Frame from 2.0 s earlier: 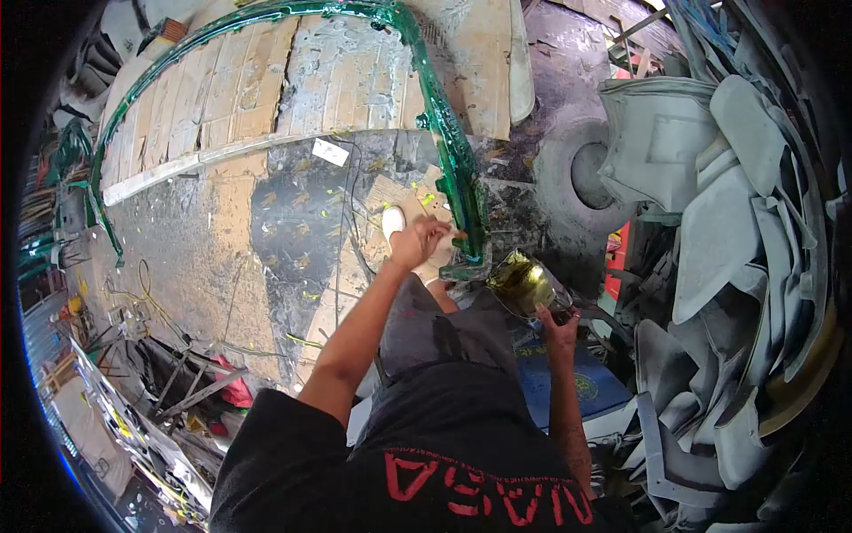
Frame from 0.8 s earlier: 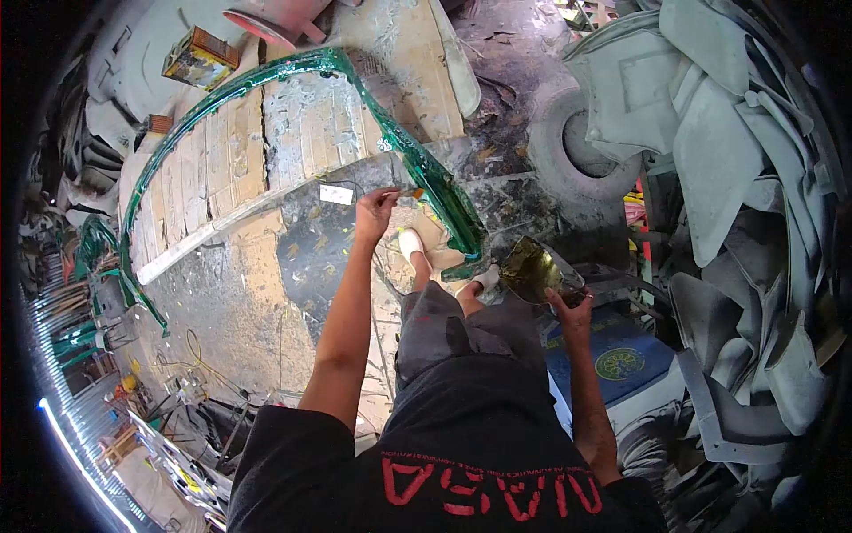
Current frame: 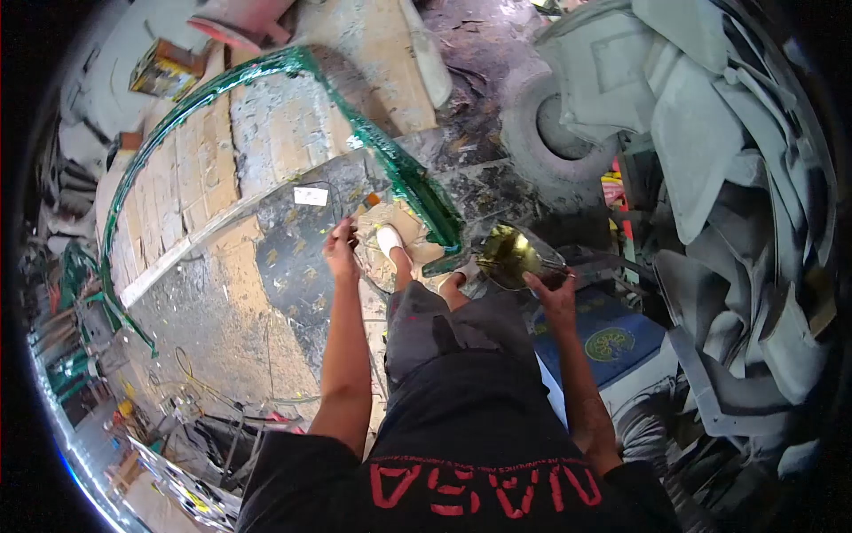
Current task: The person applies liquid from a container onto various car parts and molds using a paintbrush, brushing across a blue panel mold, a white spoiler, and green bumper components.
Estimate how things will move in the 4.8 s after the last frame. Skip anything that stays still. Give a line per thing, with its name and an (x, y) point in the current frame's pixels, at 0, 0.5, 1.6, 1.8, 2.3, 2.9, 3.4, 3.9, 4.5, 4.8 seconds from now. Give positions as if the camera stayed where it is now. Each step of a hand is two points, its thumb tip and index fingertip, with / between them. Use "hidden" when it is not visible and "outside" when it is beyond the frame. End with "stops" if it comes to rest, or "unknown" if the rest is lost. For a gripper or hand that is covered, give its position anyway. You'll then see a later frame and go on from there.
small paintbrush with orange bristles: (362, 209) (486, 257) (460, 215) (472, 218) (454, 209) (430, 179) (438, 177) (406, 177) (333, 209) (280, 301)
cut-open shiny metal can: (519, 259) (518, 255) (497, 277) (495, 280) (494, 294) (507, 304) (505, 287) (533, 262) (510, 245) (462, 232)
left hand: (344, 223)/(349, 220) (475, 266)/(495, 254) (451, 207)/(454, 207) (464, 213)/(466, 213) (444, 203)/(450, 211) (417, 179)/(416, 176) (423, 186)/(430, 185) (386, 186)/(404, 186) (322, 213)/(324, 208) (272, 316)/(276, 307)
right hand: (529, 277)/(555, 267) (518, 277)/(547, 260) (489, 302)/(517, 307) (481, 306)/(514, 310) (481, 307)/(499, 321) (498, 329)/(507, 324) (496, 319)/(507, 302) (534, 285)/(557, 287) (466, 203)/(491, 178) (363, 222)/(387, 186)

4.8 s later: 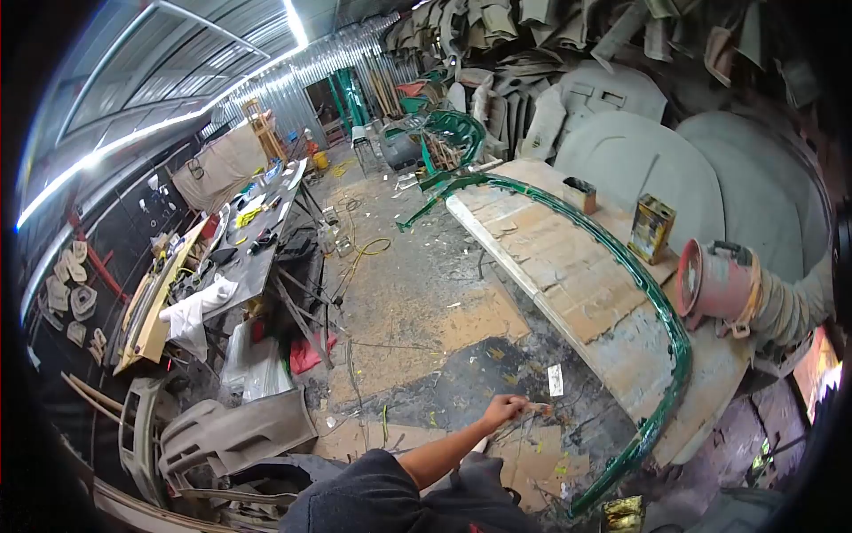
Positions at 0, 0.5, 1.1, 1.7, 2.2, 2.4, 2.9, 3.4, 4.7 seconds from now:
small paintbrush with orange bristles: (537, 406) (481, 345) (428, 302) (404, 296) (373, 272) (356, 264) (347, 247) (342, 220) (311, 202)
cut-open shiny metal can: (622, 516) (583, 439) (558, 295) (523, 271) (482, 249) (462, 234) (451, 216) (395, 200) (324, 177)
left hand: (524, 401)/(527, 402) (463, 341)/(466, 346) (411, 301)/(415, 303) (390, 299)/(393, 302) (360, 277)/(364, 279) (343, 268)/(347, 269) (336, 250)/(340, 251) (334, 223)/(338, 224) (307, 204)/(309, 206)
right hand: (621, 460)/(635, 462) (584, 460)/(594, 470) (568, 315)/(574, 310) (537, 272)/(546, 279) (496, 254)/(493, 263) (472, 241)/(469, 245) (462, 213)/(465, 218) (406, 190)/(410, 194) (328, 169)/(336, 172)

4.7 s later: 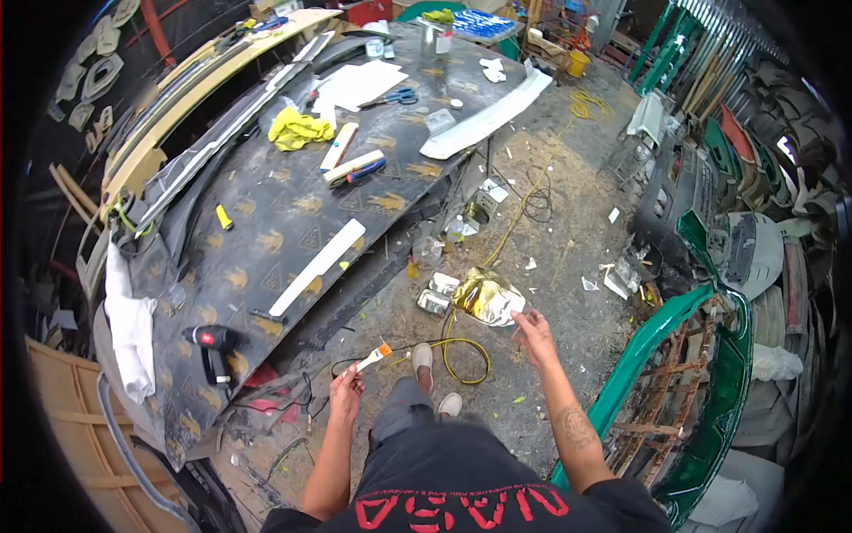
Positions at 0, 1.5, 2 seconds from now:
small paintbrush with orange bristles: (374, 357) (515, 206) (511, 208)
cut-open shiny metal can: (489, 297) (583, 198) (542, 190)
left hand: (352, 367)/(358, 364) (505, 212)/(506, 215) (517, 216)/(517, 218)
right hand: (515, 315)/(531, 308) (597, 197)/(599, 207) (555, 184)/(558, 187)

